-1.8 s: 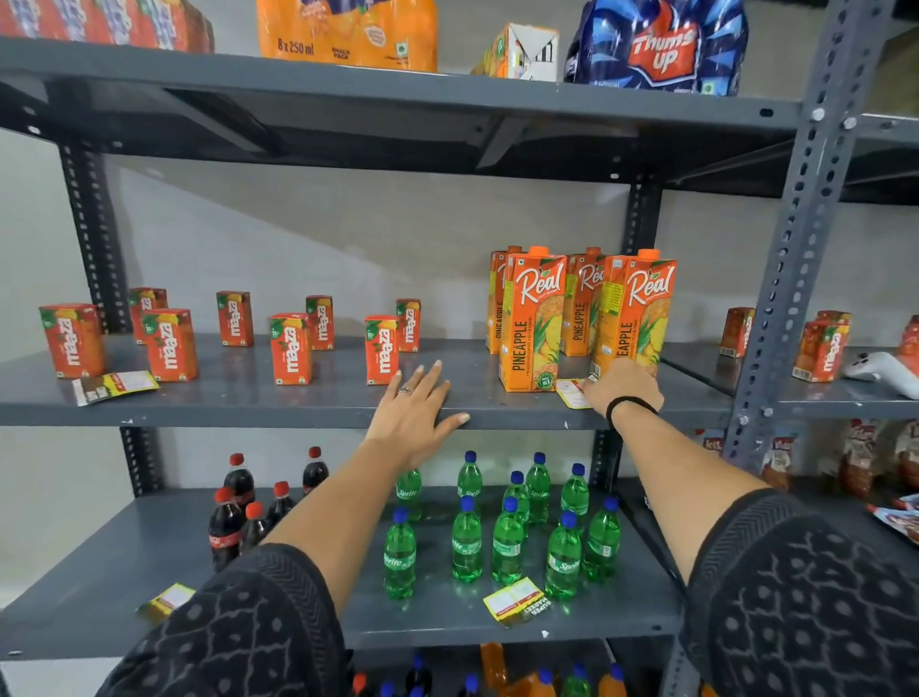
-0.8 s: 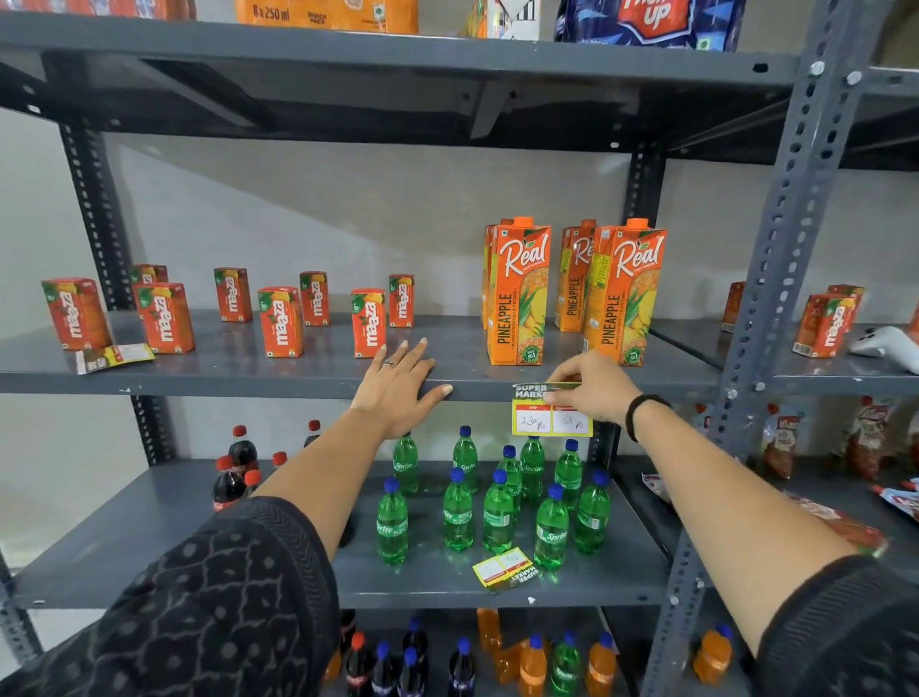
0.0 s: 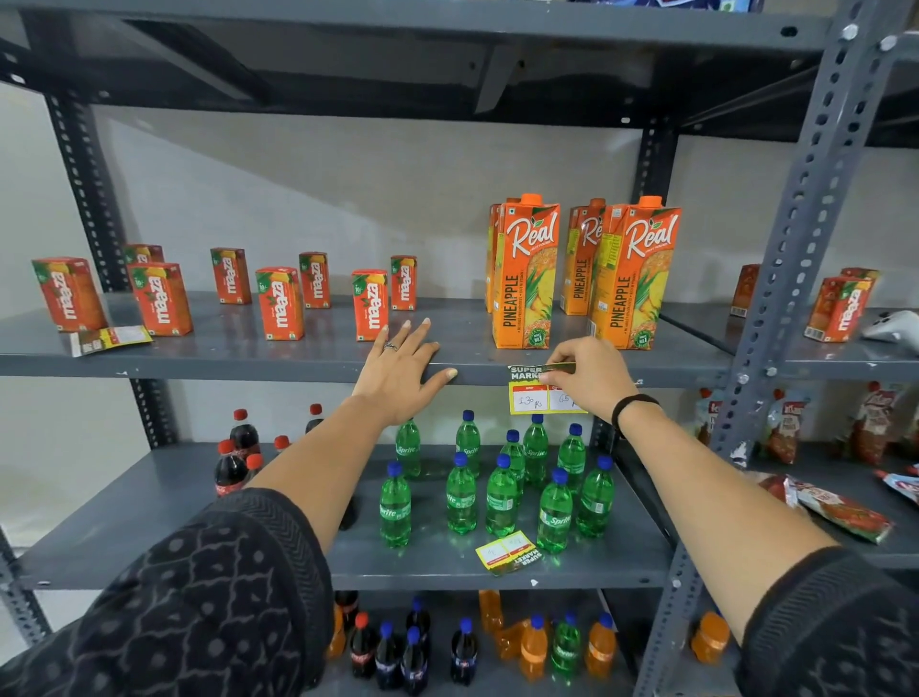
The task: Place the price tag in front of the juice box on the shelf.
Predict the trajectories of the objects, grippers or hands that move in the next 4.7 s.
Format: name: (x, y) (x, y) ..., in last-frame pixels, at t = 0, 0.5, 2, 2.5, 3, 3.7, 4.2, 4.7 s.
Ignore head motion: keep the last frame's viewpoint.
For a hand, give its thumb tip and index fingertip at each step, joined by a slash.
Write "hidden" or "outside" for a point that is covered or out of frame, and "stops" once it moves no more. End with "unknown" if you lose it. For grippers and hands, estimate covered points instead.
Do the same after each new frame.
left hand: (451, 366)/(434, 340) (449, 366)/(434, 340) (450, 365)/(434, 340) (450, 368)/(432, 343) (449, 365)/(433, 341) (449, 365)/(433, 341) (450, 368)/(433, 339) (365, 388)/(358, 354)
right hand: (536, 377)/(545, 377) (536, 381)/(545, 380) (540, 377)/(571, 345) (537, 377)/(554, 369) (542, 374)/(551, 377) (541, 376)/(557, 375) (544, 392)/(566, 375) (490, 355)/(517, 334)

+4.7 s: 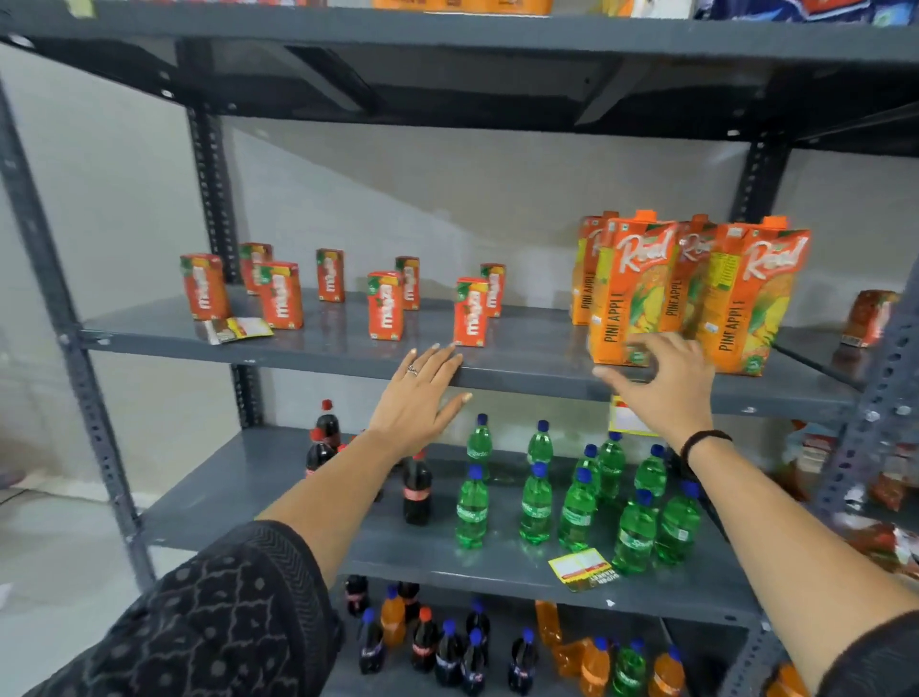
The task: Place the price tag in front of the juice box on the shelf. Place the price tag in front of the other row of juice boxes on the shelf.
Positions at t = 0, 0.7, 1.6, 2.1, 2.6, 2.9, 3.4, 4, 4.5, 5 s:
yellow supermarket price tag marked 10/9: (235, 329) (235, 329) (227, 319) (269, 307) (277, 299) (280, 321) (268, 356) (261, 381) stops
left hand: (466, 392)/(456, 359) (173, 347)/(171, 341) (180, 353)/(180, 330) (180, 353)/(180, 333) (179, 351)/(179, 332) (176, 352)/(181, 332) (200, 358)/(201, 327) stops
right hand: (594, 370)/(620, 350) (253, 318)/(265, 322) (217, 328)/(224, 314) (245, 314)/(268, 304) (273, 312)/(278, 302) (264, 334)/(285, 303) (260, 340)/(254, 335) (242, 360)/(244, 360) (245, 355)/(249, 356) (243, 351)/(251, 352)

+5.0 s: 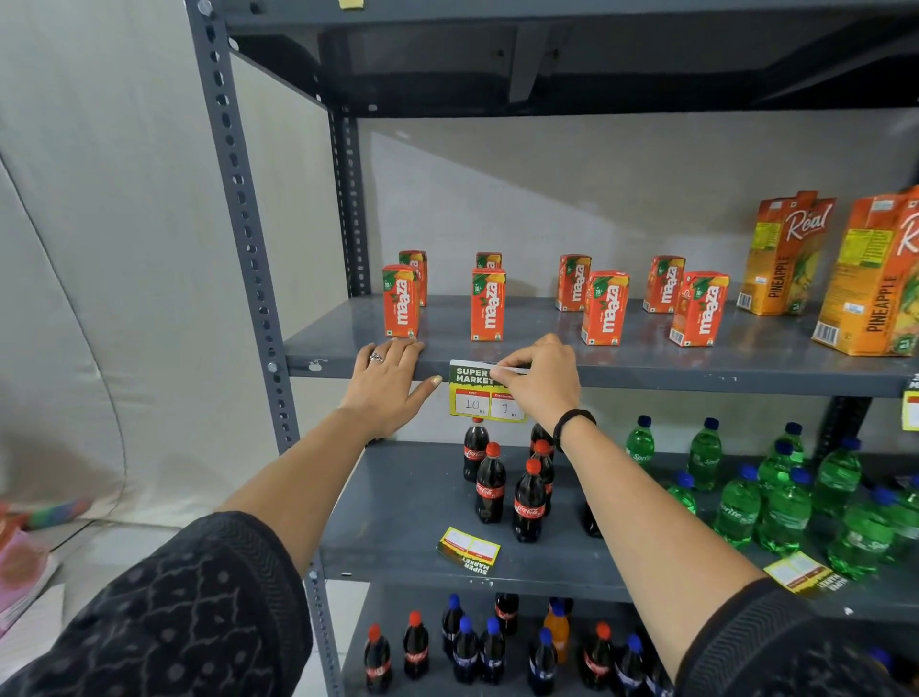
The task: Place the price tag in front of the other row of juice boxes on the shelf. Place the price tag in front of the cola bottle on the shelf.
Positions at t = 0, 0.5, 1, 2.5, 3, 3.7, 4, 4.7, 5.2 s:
yellow and green supermarket price tag: (470, 550) (470, 550) (470, 550) (470, 550) (462, 559) (493, 570) (498, 602) (483, 600) (483, 595)
left hand: (436, 373)/(419, 343) (436, 373)/(418, 344) (435, 372)/(419, 343) (393, 518)/(397, 475) (408, 552)/(397, 525) (421, 556)/(399, 529) stops
right hand: (493, 366)/(497, 367) (490, 367)/(496, 368) (494, 368)/(499, 371) (487, 517)/(497, 520) (473, 573)/(435, 538) (492, 568)/(490, 550) (498, 592)/(499, 589) (486, 588)/(487, 589) (487, 588)/(489, 585)

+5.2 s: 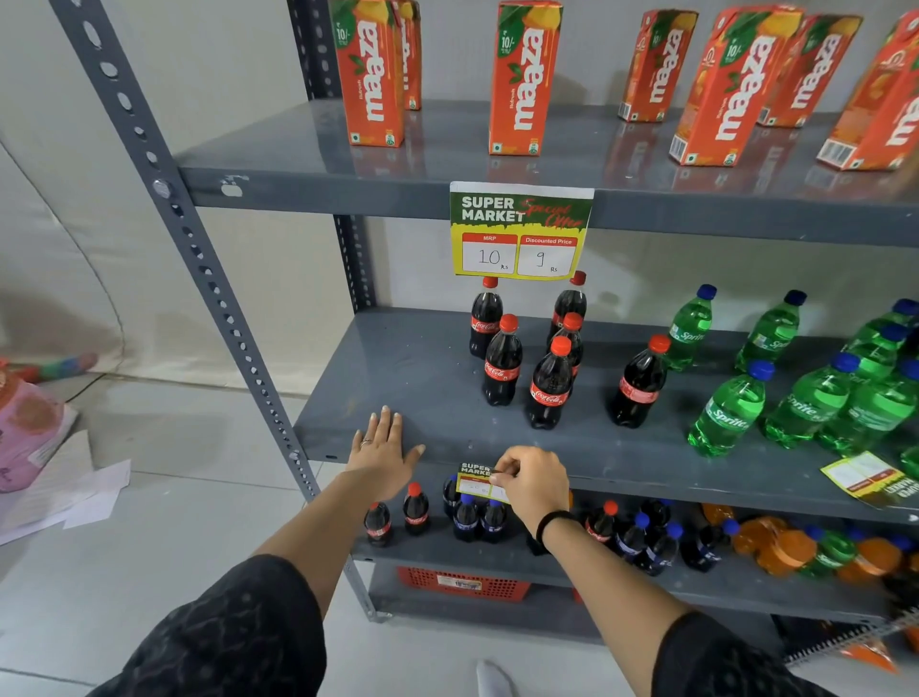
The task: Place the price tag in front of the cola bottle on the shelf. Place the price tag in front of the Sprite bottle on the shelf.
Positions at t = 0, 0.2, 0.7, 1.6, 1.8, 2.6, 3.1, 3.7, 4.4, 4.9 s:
yellow and green supermarket price tag: (487, 483) (487, 483) (485, 481) (485, 481) (485, 480) (464, 480) stops
yellow and green supermarket price tag: (872, 480) (872, 480) (872, 480) (872, 480) (872, 480) (872, 480) (880, 477) (875, 479) (850, 533) (843, 519)
left hand: (419, 444)/(394, 411) (420, 443)/(394, 411) (417, 443)/(394, 410) (419, 444)/(395, 411) (418, 444)/(395, 411) (589, 467)/(579, 470) (717, 488)/(718, 474) (727, 484)/(701, 478) (730, 487)/(703, 471) (728, 486)/(702, 467)
right hand: (492, 480)/(495, 477) (491, 479)/(495, 478) (492, 470)/(515, 470) (493, 484)/(512, 480) (494, 486)/(512, 479) (699, 487)/(691, 490) (910, 476)/(916, 507) (900, 484)/(913, 494) (883, 528)/(866, 526) (879, 513)/(859, 510)

